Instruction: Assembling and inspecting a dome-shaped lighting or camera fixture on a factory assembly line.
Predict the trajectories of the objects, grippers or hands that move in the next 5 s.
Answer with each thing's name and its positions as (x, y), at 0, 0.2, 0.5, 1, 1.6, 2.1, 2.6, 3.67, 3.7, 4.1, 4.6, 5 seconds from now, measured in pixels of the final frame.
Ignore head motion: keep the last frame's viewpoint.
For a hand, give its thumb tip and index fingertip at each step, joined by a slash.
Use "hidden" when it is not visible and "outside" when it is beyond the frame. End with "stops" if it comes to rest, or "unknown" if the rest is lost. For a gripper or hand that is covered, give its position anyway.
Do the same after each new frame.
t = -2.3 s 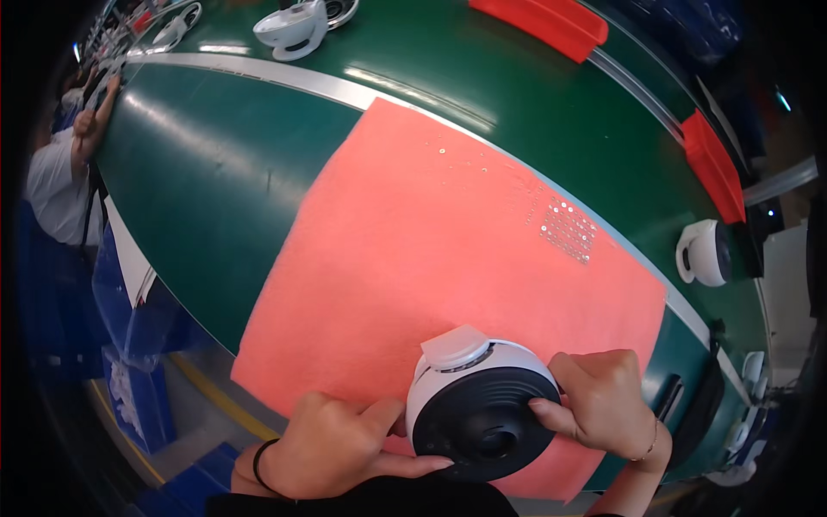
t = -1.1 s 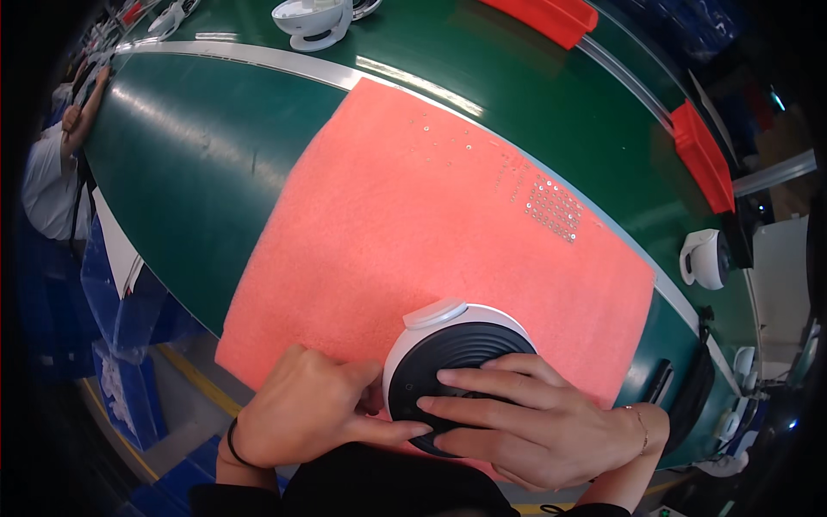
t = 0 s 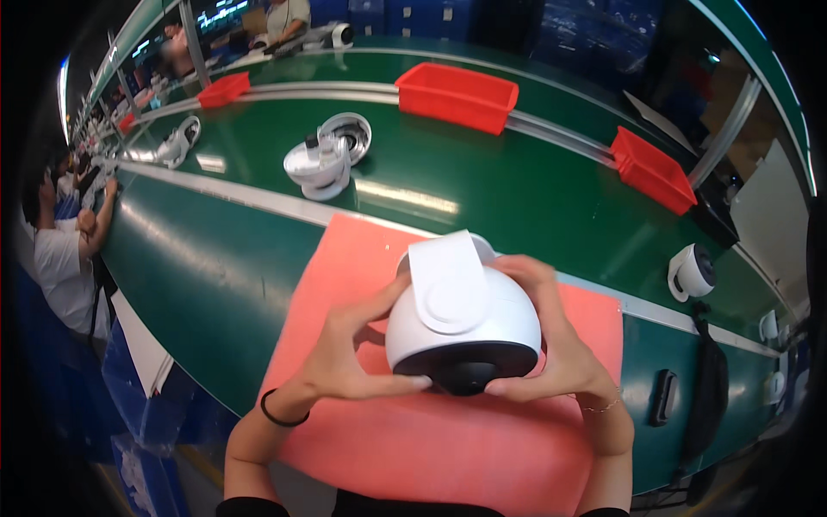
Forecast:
white dome fixture with black face: (463, 319) (462, 231) (482, 163) (528, 208) (582, 230) stops
white dome fixture with black face: (322, 163) (322, 163) (322, 163) (322, 163) (369, 159) (461, 184) (481, 233) (472, 418) (469, 418) stops
left hand: (423, 383)/(416, 269) (390, 234)/(422, 202) (396, 138)/(438, 125) (388, 149)/(393, 149) (361, 154)/(359, 158) (421, 140)/(453, 169) (459, 177)/(474, 192) (425, 464)/(405, 427) (426, 465)/(407, 425) (417, 437)/(394, 404) (423, 431)/(390, 404) (425, 430)/(399, 404)
right hand: (481, 393)/(503, 261) (469, 306)/(520, 184) (465, 220)/(546, 138) (541, 204)/(541, 206) (612, 204)/(629, 186) (562, 257)/(557, 251) (557, 358)/(584, 366) (507, 461)/(508, 422) (507, 460)/(509, 420) (507, 416)/(524, 408) (507, 406)/(534, 394) (474, 445)/(481, 404)

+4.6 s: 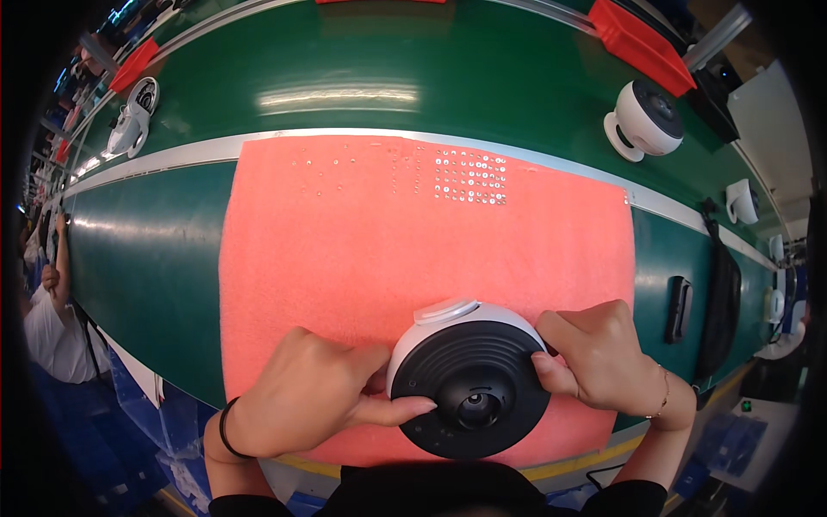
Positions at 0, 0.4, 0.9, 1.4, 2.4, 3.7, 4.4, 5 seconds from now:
white dome fixture with black face: (468, 380) (464, 381) (464, 390) (471, 390) (535, 374) (382, 78) (553, 297) (502, 407)
left hand: (412, 413)/(365, 382) (414, 412)/(377, 379) (422, 417)/(366, 388) (416, 403)/(366, 378) (477, 413)/(446, 258) (325, 63)/(378, 27) (519, 372)/(490, 188) (453, 437)/(474, 327)
right hand: (518, 369)/(553, 344) (476, 439)/(479, 395) (483, 467)/(468, 392) (492, 454)/(492, 342) (558, 432)/(599, 240) (400, 230)/(562, 5) (611, 303)/(532, 282) (519, 479)/(532, 311)

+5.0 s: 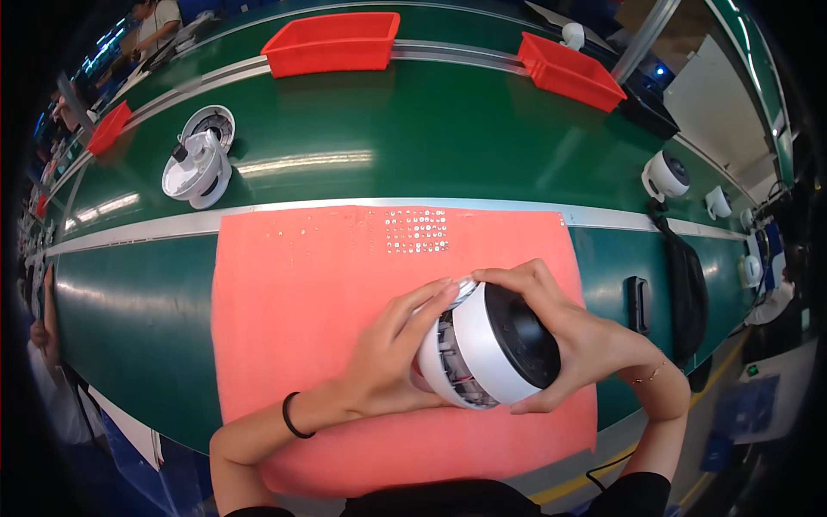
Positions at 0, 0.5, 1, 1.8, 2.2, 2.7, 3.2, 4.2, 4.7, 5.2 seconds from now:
white dome fixture with black face: (485, 344) (366, 358) (379, 358) (318, 341) (338, 344) (326, 335) (336, 337) (354, 358) (355, 358) (363, 367)
left hand: (458, 399)/(453, 288) (398, 485)/(364, 422) (378, 480)/(359, 442) (302, 381)/(319, 371) (336, 418)/(322, 374) (343, 392)/(305, 398) (344, 394)/(321, 387) (374, 440)/(332, 341) (360, 360)/(381, 355) (352, 364)/(375, 370)
right hand: (516, 408)/(486, 270) (404, 463)/(352, 397) (450, 459)/(467, 382) (389, 362)/(402, 311) (420, 413)/(416, 325) (389, 301)/(418, 300) (394, 303)/(429, 296) (406, 432)/(397, 316) (397, 445)/(358, 301) (401, 436)/(357, 344)

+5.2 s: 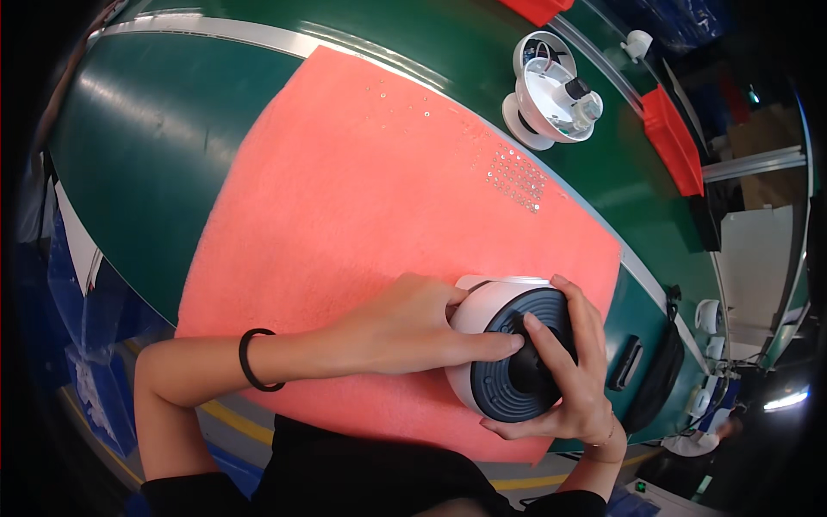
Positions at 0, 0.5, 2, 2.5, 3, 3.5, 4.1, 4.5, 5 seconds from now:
white dome fixture with black face: (509, 346) (524, 327) (540, 18) (643, 100) stops
white dome fixture with black face: (552, 97) (552, 97) (552, 97) (724, 226) (574, 301) (553, 302) (505, 390) (465, 401) (454, 404)
left hand: (509, 345)/(474, 331) (484, 398)/(495, 282) (484, 2)/(469, 17) (458, 71)/(486, 119) (379, 310)/(406, 279) (402, 364)/(409, 289) (434, 377)/(485, 303) (421, 469)/(414, 401) (378, 470)/(402, 401)
right hand: (492, 413)/(516, 322) (511, 400)/(563, 271) (581, 117)/(549, 121) (647, 234)/(652, 210) (578, 314)/(560, 275) (433, 455)/(417, 452) (560, 464)/(595, 421) (510, 465)/(523, 410) (510, 460)/(524, 410)

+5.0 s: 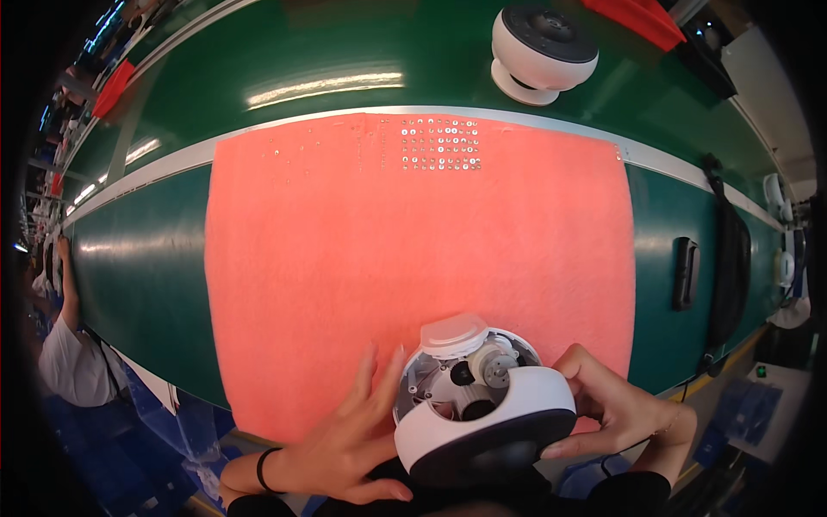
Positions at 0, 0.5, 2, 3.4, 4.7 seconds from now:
white dome fixture with black face: (481, 403) (477, 395) (474, 372) (447, 42) (525, 39)
left hand: (417, 486)/(417, 418) (430, 462)/(368, 421) (439, 448)/(436, 327) (393, 43)/(378, 50) unknown
right hand: (541, 453)/(543, 393) (540, 420)/(559, 391) (497, 436)/(494, 326) (466, 30)/(489, 48) (526, 67)/(533, 31)

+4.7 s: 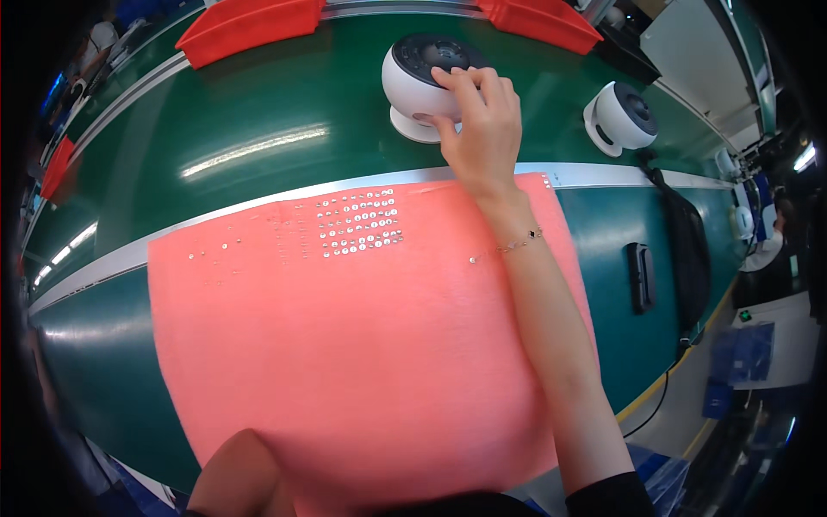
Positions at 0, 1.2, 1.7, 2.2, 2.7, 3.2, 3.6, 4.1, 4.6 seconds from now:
white dome fixture with black face: (430, 85) (557, 97) stops
pink foam mat: (372, 349) (372, 349) (372, 349) (372, 349) (430, 328) (442, 356) (446, 363) (444, 375) (442, 377)
thin translucent stick: hidden (432, 192) (456, 172) (484, 152) (607, 166) (646, 309) (638, 336) (653, 365) (657, 370)
right hand: (433, 118)/(434, 78) (448, 196)/(450, 186) (480, 186)/(472, 182) (497, 171)/(496, 162) (618, 176)/(623, 173) (656, 329)/(680, 311) (648, 349)/(669, 338) (655, 387)/(682, 359) (654, 390)/(679, 363)

